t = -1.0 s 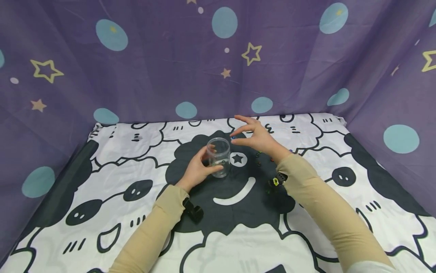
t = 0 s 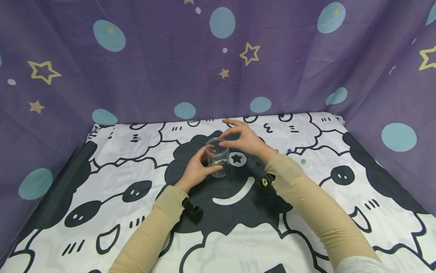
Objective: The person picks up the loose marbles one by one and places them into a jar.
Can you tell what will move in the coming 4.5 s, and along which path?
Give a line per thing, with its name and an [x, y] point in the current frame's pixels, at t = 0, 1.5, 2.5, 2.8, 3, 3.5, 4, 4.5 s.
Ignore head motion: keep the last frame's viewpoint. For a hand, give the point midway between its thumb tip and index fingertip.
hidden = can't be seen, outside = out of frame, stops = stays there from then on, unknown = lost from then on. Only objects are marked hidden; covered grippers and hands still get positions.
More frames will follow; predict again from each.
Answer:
right hand: [216, 142] [240, 149] [273, 148] [284, 149] [291, 151] [296, 160] stops

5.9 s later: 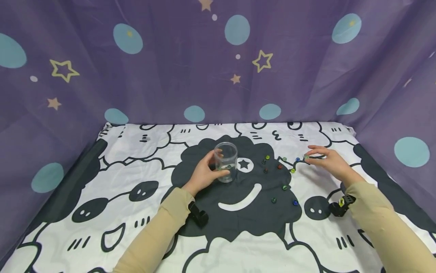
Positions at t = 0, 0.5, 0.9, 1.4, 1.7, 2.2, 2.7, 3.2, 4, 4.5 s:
light green glass marble: [307, 158] [287, 152] [266, 147] [242, 146] [234, 147] hidden hidden hidden hidden hidden
right hand: [300, 158] [280, 153] [260, 149] [236, 148] [228, 148] [223, 149] [226, 149] [237, 152] [263, 149] [281, 147]

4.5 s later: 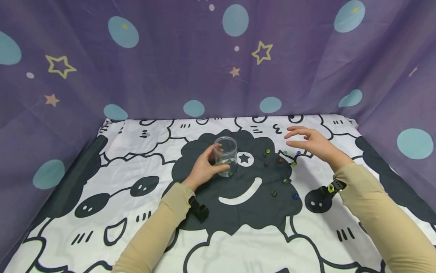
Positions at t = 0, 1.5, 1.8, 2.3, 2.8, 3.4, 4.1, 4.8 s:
blue glass marble: [298, 153] [298, 153] [299, 154] [299, 153] [299, 151] [298, 149] [280, 139] [249, 139]
right hand: [281, 141] [290, 153] [291, 154] [292, 154] [291, 152] [291, 148] [273, 140] [242, 140]

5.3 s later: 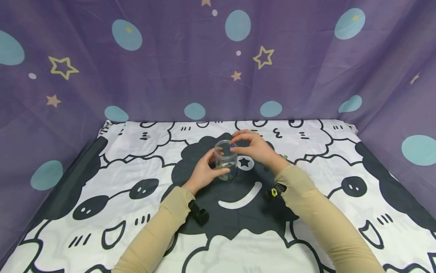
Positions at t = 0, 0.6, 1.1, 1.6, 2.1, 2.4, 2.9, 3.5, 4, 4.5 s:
right hand: [226, 147] [228, 144] [245, 139] [267, 138] [281, 147] [283, 155] [286, 161] [286, 166] [287, 169] [288, 171]

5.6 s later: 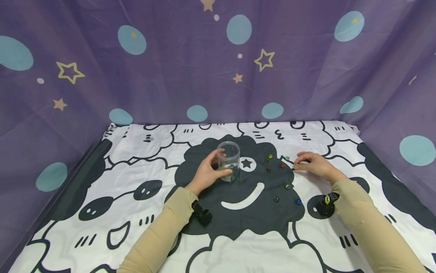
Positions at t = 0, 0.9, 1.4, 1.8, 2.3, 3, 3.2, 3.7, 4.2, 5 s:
yellow glass marble: [296, 166] [290, 155] [281, 152] [273, 148] [265, 145] [248, 143] [242, 144] [232, 146] [232, 146] hidden
right hand: [289, 166] [284, 155] [275, 152] [266, 150] [258, 146] [241, 145] [236, 144] [226, 147] [225, 147] [229, 146]

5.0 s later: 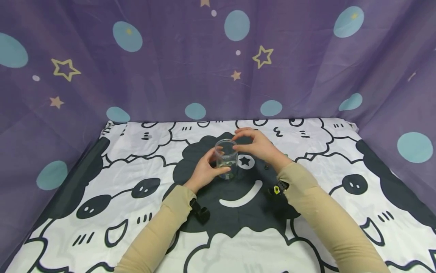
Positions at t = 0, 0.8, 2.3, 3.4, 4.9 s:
right hand: [227, 144] [249, 141] [280, 147] [281, 153] [280, 156]

